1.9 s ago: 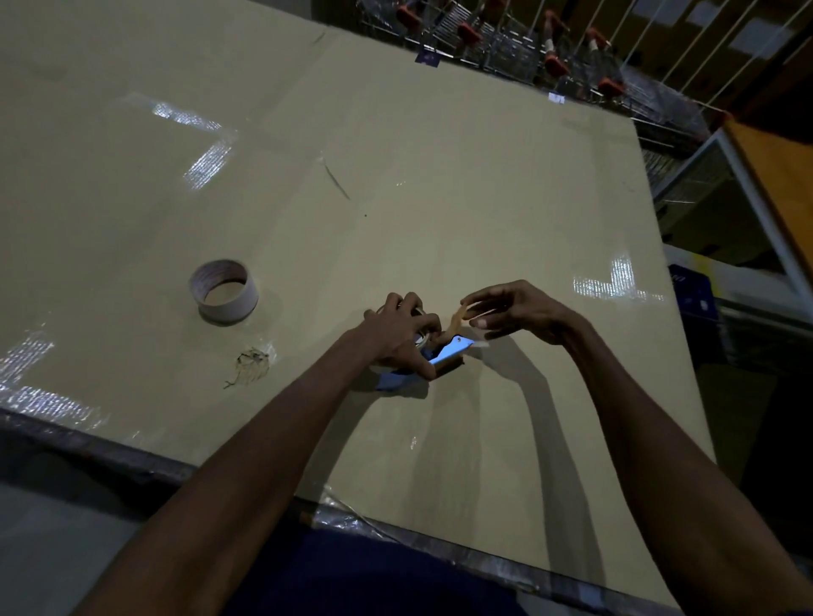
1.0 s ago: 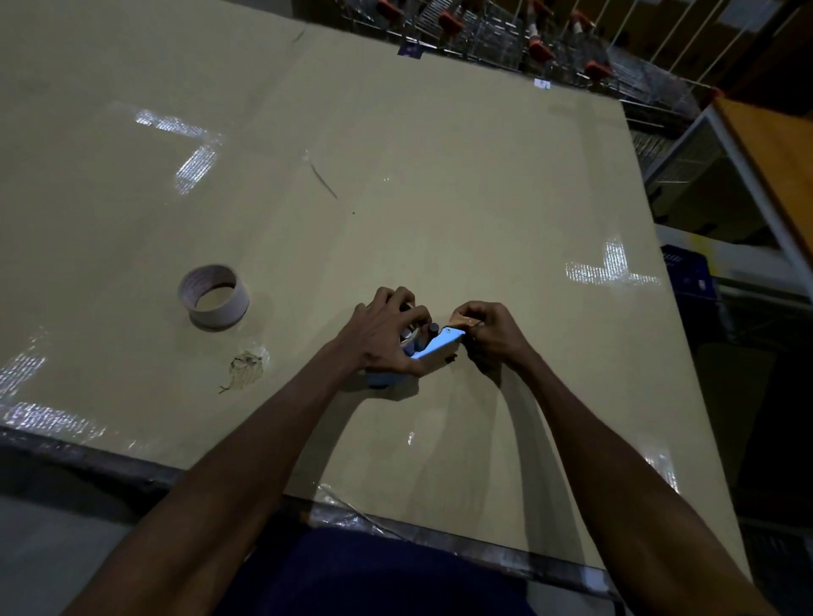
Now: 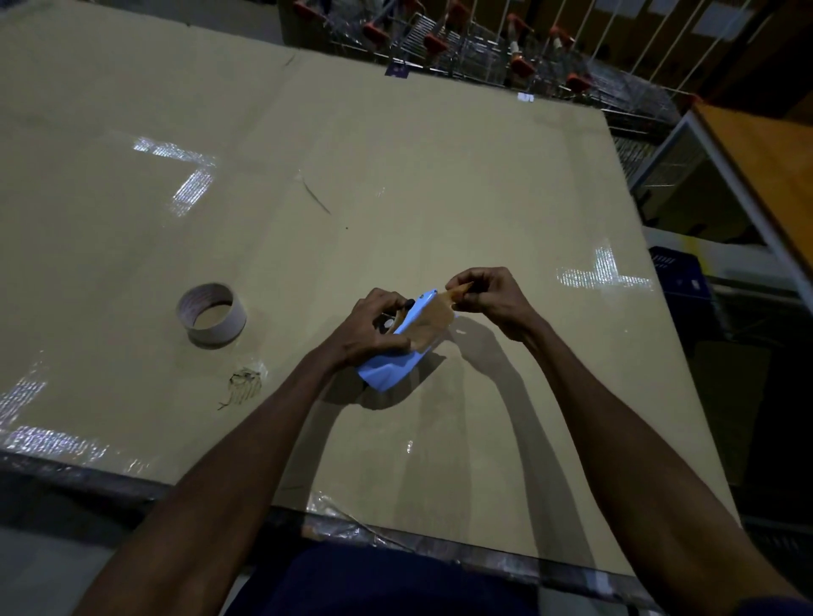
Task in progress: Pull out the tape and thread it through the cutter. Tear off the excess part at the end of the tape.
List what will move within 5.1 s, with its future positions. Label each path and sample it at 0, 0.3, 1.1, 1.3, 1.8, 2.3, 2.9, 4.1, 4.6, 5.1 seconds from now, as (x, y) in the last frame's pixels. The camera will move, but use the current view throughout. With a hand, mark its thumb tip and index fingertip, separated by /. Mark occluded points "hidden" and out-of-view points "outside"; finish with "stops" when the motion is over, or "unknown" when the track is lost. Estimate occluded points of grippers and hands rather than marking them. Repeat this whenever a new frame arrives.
blue tape dispenser with brown tape roll: (404, 335) (395, 327) (386, 318) (395, 324) (393, 321) (396, 312) (400, 315) (409, 329) (382, 309) (378, 295)
left hand: (412, 341)/(413, 315) (398, 340)/(404, 301) (399, 355)/(402, 311) (406, 343)/(403, 278) (391, 328)/(371, 284) (402, 317)/(367, 292) (419, 294)/(419, 285) (425, 303)/(415, 315) (392, 250)/(372, 267) (398, 296)/(375, 254)
right hand: (461, 305)/(450, 293) (465, 304)/(452, 289) (432, 313)/(436, 325) (435, 319)/(432, 323) (440, 296)/(440, 301) (449, 270)/(452, 270) (429, 253)/(424, 252) (419, 283)/(420, 291) (405, 264)/(407, 267) (412, 257)/(415, 265)

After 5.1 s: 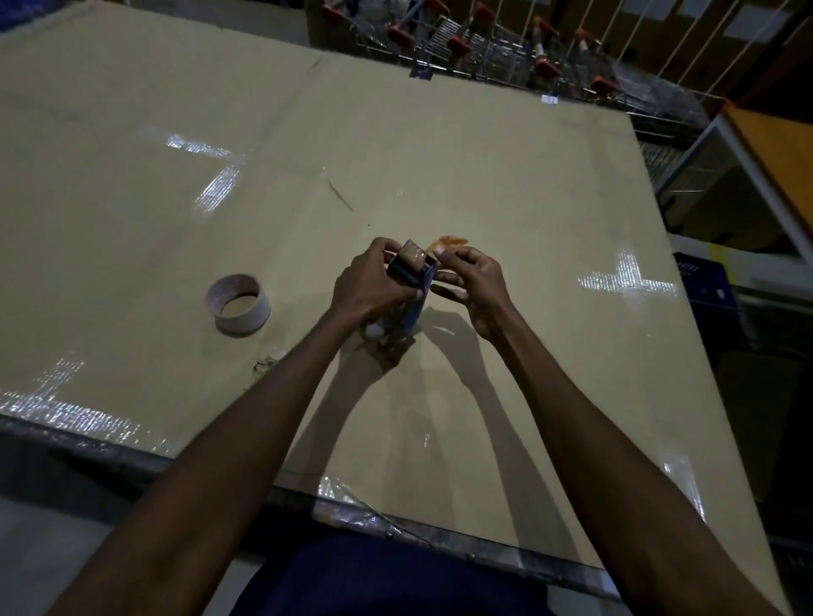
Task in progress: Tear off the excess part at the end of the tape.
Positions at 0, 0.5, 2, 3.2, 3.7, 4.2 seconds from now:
blue tape dispenser with brown tape roll: (400, 290) (414, 290) (425, 289) (426, 286) (439, 279) (433, 277)
crumpled scrap of brown tape: (448, 244) (463, 282) hidden (588, 371) stops
left hand: (420, 290)/(398, 249) (428, 289)/(420, 248) (438, 290)/(433, 255) (450, 295)/(429, 250) (459, 285)/(435, 253) (451, 280)/(424, 255)
right hand: (435, 253)/(437, 261) (461, 265)/(462, 261) (524, 318)/(519, 321) (448, 266)/(453, 262) (462, 273)/(465, 261) (437, 258)/(445, 267)

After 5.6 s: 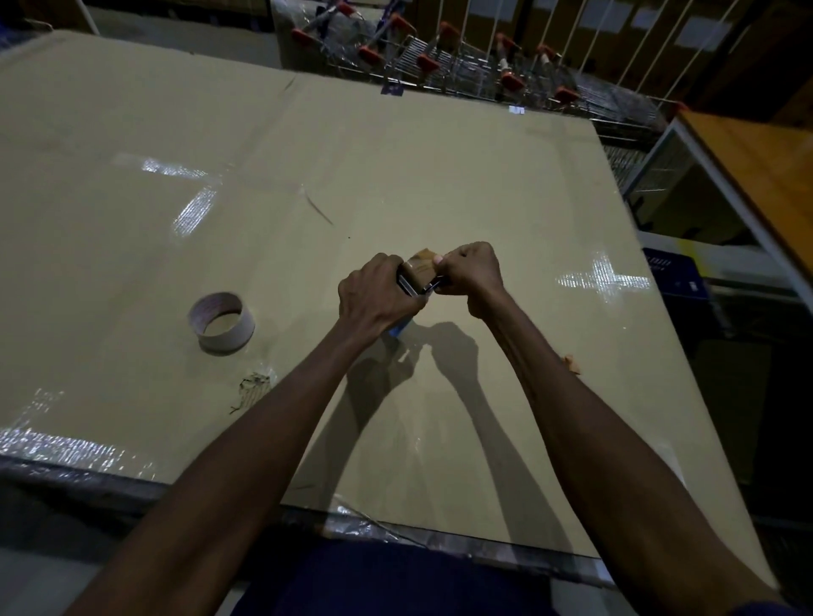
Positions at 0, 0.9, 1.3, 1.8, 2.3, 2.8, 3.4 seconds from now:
blue tape dispenser with brown tape roll: (409, 290) (389, 300) (366, 315) (373, 306) (400, 277) (407, 294) (407, 323)
left hand: (428, 289)/(400, 279) (401, 297)/(395, 262) (386, 301)/(355, 247) (395, 317)/(372, 259) (360, 299)/(351, 277) (387, 270)/(389, 275) (412, 363)/(382, 302)
right hand: (438, 263)/(440, 274) (408, 277)/(403, 274) (388, 291)/(382, 283) (393, 316)/(386, 273) (432, 290)/(435, 254) (437, 309)/(426, 306) (435, 325)/(431, 324)

